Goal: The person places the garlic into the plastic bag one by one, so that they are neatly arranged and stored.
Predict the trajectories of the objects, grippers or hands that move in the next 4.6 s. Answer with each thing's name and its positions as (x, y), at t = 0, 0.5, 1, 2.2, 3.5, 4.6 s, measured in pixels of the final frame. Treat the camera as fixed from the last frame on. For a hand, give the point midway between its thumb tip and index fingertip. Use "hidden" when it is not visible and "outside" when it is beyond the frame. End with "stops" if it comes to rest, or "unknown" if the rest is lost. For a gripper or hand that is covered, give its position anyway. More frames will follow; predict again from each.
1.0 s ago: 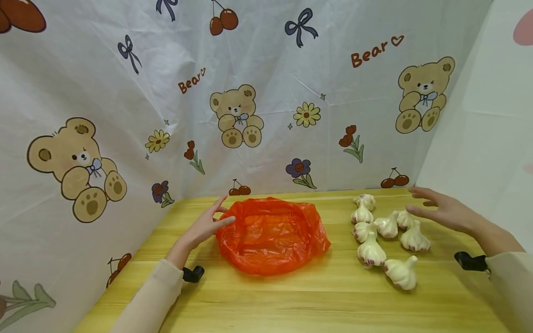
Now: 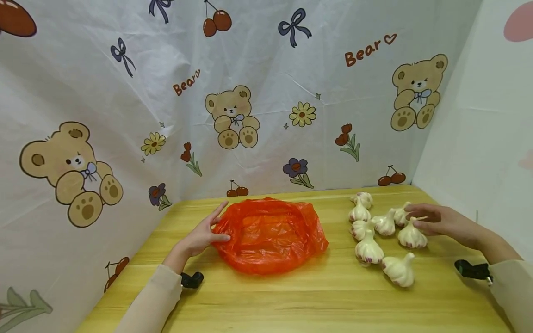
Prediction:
white garlic bulb: (411, 236) (412, 236) (410, 236) (410, 219) (357, 201) (297, 195)
right hand: (417, 217) (416, 226) (415, 232) (411, 222) (356, 206) (296, 199)

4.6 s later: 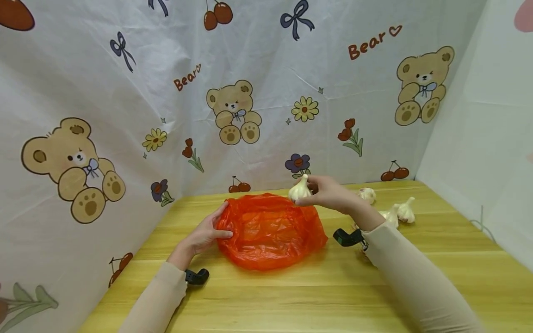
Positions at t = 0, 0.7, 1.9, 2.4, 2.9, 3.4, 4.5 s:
white garlic bulb: (300, 191) (266, 189) (251, 206) (252, 209) stops
right hand: (299, 195) (266, 194) (254, 210) (254, 212) (254, 214) (256, 212) (257, 206)

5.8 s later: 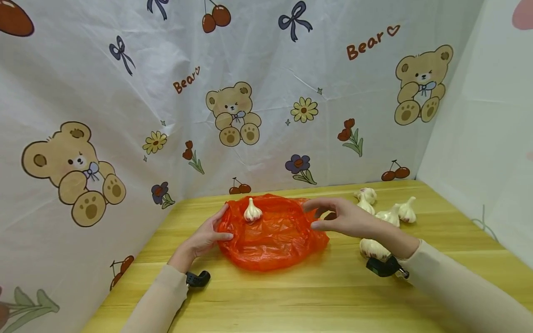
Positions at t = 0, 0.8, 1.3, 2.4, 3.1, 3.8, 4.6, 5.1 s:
white garlic bulb: (404, 266) (404, 266) (404, 266) (404, 266) (403, 264) (409, 264) (412, 246) (405, 230)
right hand: (311, 220) (362, 225) (388, 230) (410, 255) (408, 262) (416, 261) (418, 245) (410, 230)

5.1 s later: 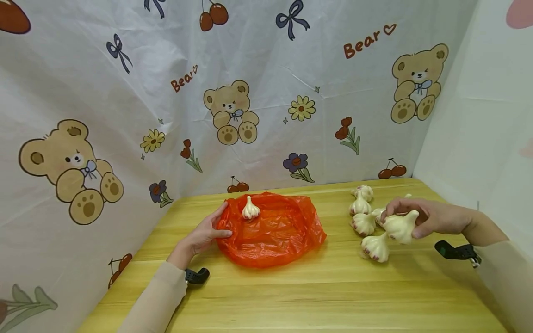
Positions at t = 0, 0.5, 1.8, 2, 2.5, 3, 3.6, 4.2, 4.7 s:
white garlic bulb: (401, 227) (382, 211) (310, 188) (301, 186) (279, 187) (268, 190) (265, 201) (266, 208) (266, 207)
right hand: (405, 226) (386, 209) (312, 187) (303, 188) (279, 189) (268, 193) (267, 200) (269, 205) (269, 207)

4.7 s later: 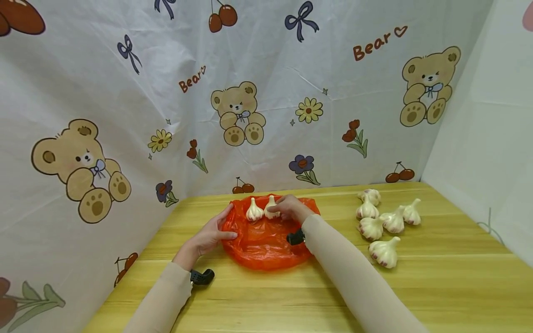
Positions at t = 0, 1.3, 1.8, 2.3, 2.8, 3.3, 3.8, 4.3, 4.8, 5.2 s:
right hand: (275, 209) (275, 204) (279, 202) (291, 208) (311, 216) (335, 215) (360, 213) (382, 224) (387, 235) (387, 247)

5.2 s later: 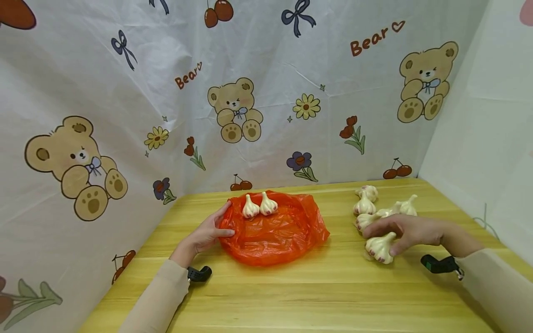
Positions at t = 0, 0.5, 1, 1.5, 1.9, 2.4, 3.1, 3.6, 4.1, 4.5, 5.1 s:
white garlic bulb: (380, 248) (381, 249) (380, 248) (381, 249) (375, 242) (359, 223) (327, 205) (307, 195) (288, 191) (282, 193) (284, 200)
right hand: (383, 243) (383, 251) (382, 252) (381, 249) (375, 241) (357, 223) (325, 201) (305, 194) (287, 190) (280, 192) (285, 201)

